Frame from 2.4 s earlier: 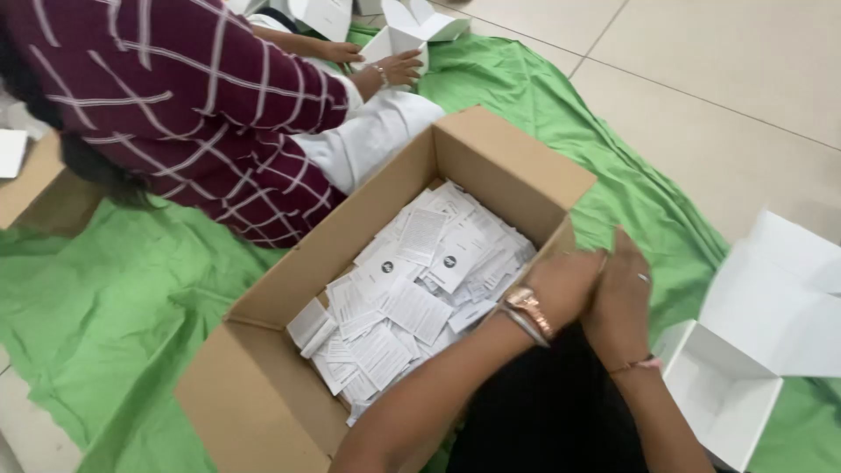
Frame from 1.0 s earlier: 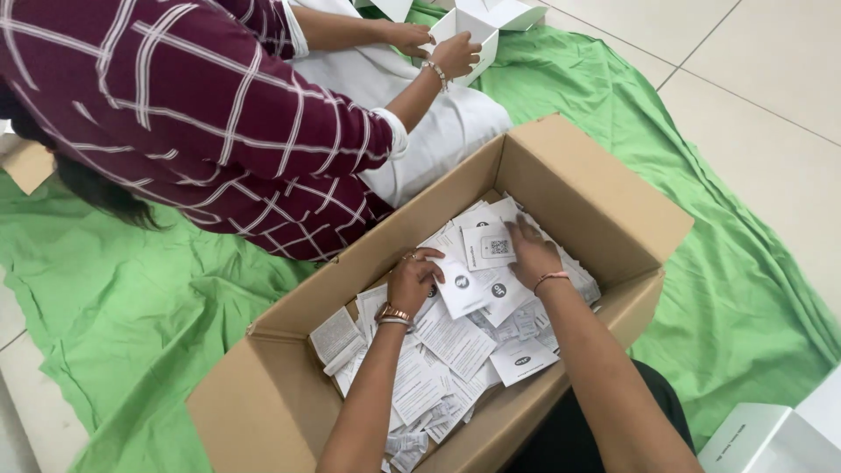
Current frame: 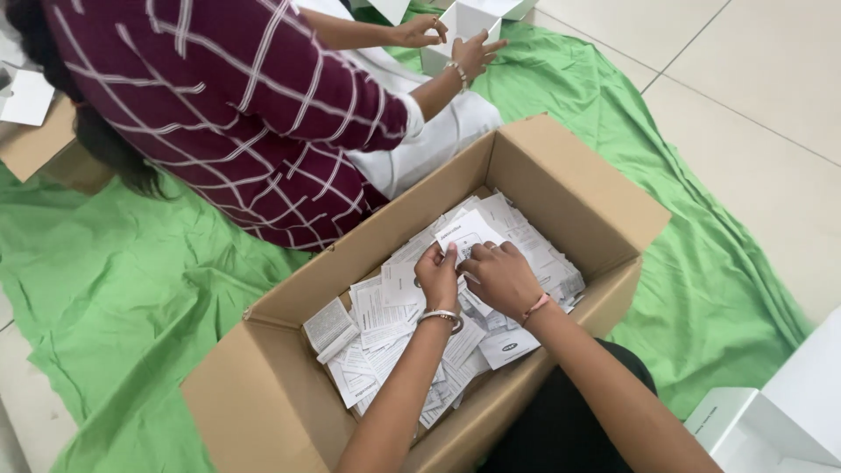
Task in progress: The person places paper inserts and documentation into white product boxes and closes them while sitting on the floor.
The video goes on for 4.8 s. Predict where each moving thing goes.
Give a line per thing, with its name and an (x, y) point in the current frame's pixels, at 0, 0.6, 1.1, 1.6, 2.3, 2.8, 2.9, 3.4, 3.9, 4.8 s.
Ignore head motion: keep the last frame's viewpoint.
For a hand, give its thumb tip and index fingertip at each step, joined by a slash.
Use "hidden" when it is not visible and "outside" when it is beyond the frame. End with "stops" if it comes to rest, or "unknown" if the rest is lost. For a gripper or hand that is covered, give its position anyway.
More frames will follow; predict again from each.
white product box with hinged lid: (756, 436) (756, 436) (756, 436) (756, 436) (766, 461) (751, 455) (754, 455) (763, 458) stops
paper leaflets with QR code: (467, 236) outside (768, 439) (735, 438) (746, 442) (732, 439) (740, 446) (746, 464) stops
left hand: (452, 241)/(453, 238) (803, 383)/(794, 364) (741, 436)/(741, 431) (707, 444)/(706, 428) outside/(761, 459) (710, 416)/(735, 412) (689, 453)/(726, 432) (590, 355)/(590, 314) (415, 344)/(422, 330) (459, 295)/(462, 289)
right hand: (472, 278)/(468, 273) outside outside/(784, 466) (741, 465)/(761, 464) (723, 464)/(766, 448) (691, 456)/(748, 444) (705, 464)/(747, 449) (597, 351)/(605, 305) (537, 350)/(531, 352) (476, 294)/(474, 284)

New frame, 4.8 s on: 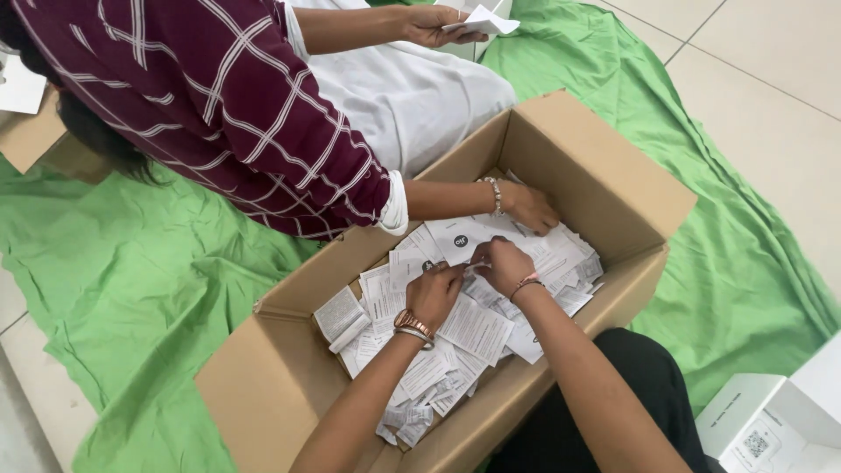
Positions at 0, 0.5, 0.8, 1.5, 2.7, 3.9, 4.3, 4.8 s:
small folded paper slip: (473, 267) (675, 324) (801, 451) hidden hidden hidden hidden hidden
left hand: (461, 277)/(464, 271) (671, 332)/(658, 292) (776, 436)/(788, 429) (743, 426)/(732, 416) outside outside outside outside
right hand: (479, 275)/(476, 265) (695, 334)/(688, 321) (800, 463)/(801, 459) (759, 436)/(769, 418) outside outside outside outside

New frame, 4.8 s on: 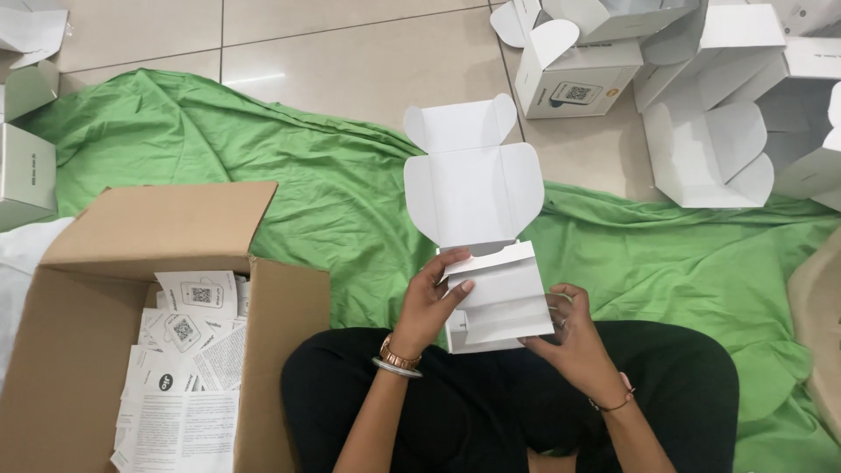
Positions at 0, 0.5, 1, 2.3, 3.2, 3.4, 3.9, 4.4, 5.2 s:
folded white cardboard insert with slot: (497, 294) (510, 282) (502, 284) (473, 275) (478, 274) (471, 273) stops
left hand: (471, 286)/(469, 257) (463, 305)/(464, 245) (492, 318)/(459, 287) (459, 302)/(460, 301) (472, 315)/(461, 292) (566, 307)/(558, 293) outside (803, 371)/(831, 359) outside/(830, 316)
right hand: (522, 334)/(549, 294) (546, 312)/(551, 289) (523, 291)/(534, 248) (490, 260)/(488, 249) (515, 285)/(517, 282) (592, 311)/(597, 304) outside outside outside

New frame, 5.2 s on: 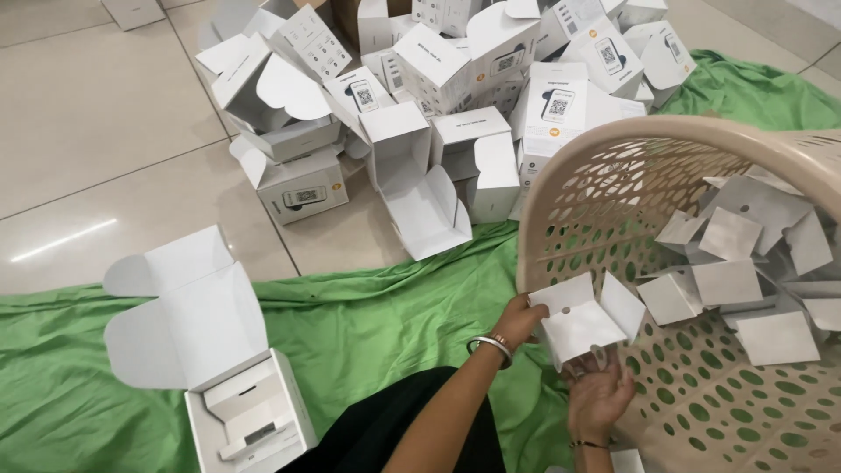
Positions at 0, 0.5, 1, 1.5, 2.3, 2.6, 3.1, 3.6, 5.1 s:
white cardboard cover insert with finger holes: (585, 315) (320, 368) (217, 416) (183, 411) (195, 409) (201, 403) (206, 396) (216, 396) (208, 391)
left hand: (547, 309)/(545, 303) (312, 397)/(295, 352) (231, 452)/(210, 402) (200, 460)/(156, 387) (204, 461)/(164, 397) (201, 461)/(169, 393) (215, 447)/(169, 391) (210, 452)/(173, 387) (216, 433)/(157, 387)
right hand: (616, 367)/(600, 342) (385, 374)/(394, 321) (283, 395)/(292, 341) (270, 421)/(247, 342) (281, 408)/(241, 348) (285, 397)/(250, 345) (276, 392)/(243, 336) (293, 397)/(260, 337) (279, 379)/(250, 328)

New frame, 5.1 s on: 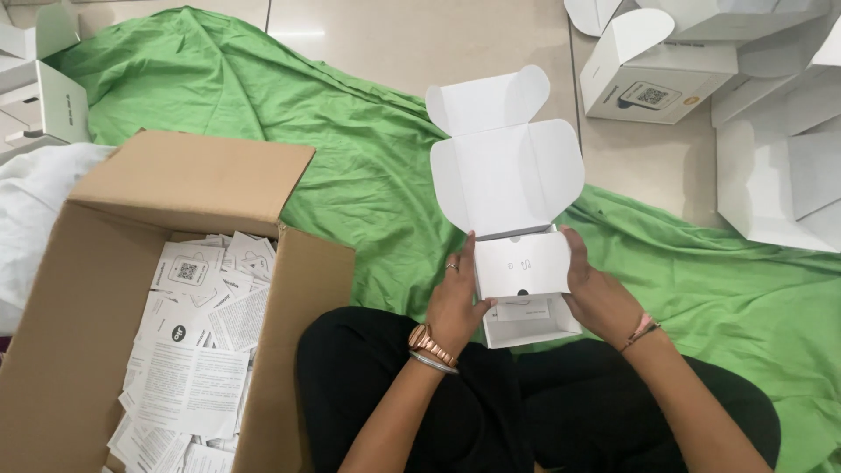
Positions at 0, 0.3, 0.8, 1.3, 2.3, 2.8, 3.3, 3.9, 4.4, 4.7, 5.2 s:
white product box with hinged lid: (526, 286) (523, 289) (517, 298) (519, 295) (524, 295) (527, 292) (525, 298) (520, 290) (544, 306) (556, 310) (548, 314)
left hand: (494, 301)/(468, 231) (488, 302)/(469, 231) (477, 301)/(482, 232) (478, 299)/(480, 232) (477, 302)/(478, 232) (492, 294)/(477, 227) (492, 288)/(476, 240) (470, 184)/(463, 177) (491, 299)/(488, 276) (482, 298)/(486, 266) (494, 309)/(487, 271)
right hand: (566, 288)/(570, 225) (561, 291)/(561, 221) (558, 319)/(561, 250) (557, 314)/(559, 244) (562, 315)/(565, 247) (551, 278)/(591, 240) (534, 311)/(567, 258) (596, 197)/(598, 204) (592, 300)/(603, 286) (585, 310)/(595, 296) (566, 323)/(578, 302)

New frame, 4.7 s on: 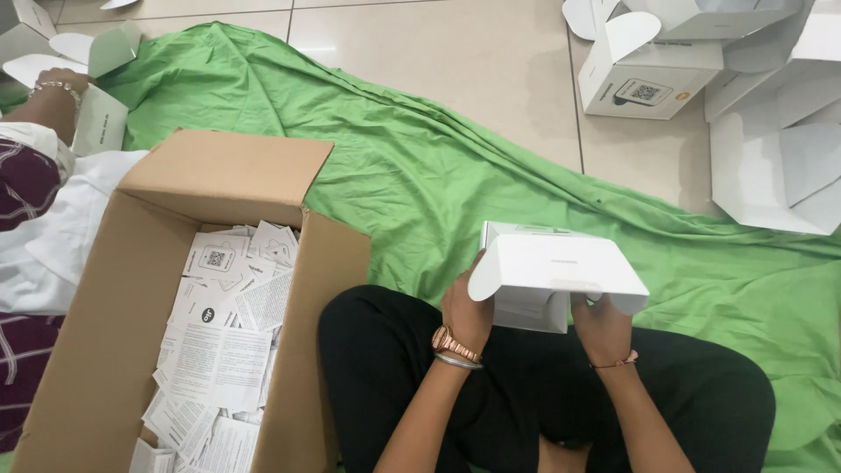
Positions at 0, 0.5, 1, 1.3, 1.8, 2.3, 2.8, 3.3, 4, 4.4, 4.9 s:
white product box with hinged lid: (545, 273) (541, 283) (541, 283) (527, 280) (518, 275) (522, 273) (543, 260) (552, 243) (548, 252) (548, 257) (545, 260)
left hand: (481, 273)/(483, 242) (492, 284)/(485, 250) (492, 250)/(486, 268) (497, 260)/(482, 245) (494, 267)/(476, 234) (494, 261)/(469, 256) (485, 226)/(491, 248) (493, 230)/(496, 215) (495, 253)/(496, 228) (482, 218)/(490, 223) (509, 266)/(486, 231)
right hand: (577, 284)/(586, 271) (562, 302)/(573, 281) (616, 270)/(583, 277) (558, 273)/(568, 248) (544, 282)/(561, 251) (547, 277)/(563, 249) (589, 230)/(576, 252) (626, 226)/(598, 224) (603, 255)/(596, 226) (625, 250)/(598, 236) (579, 295)/(602, 238)

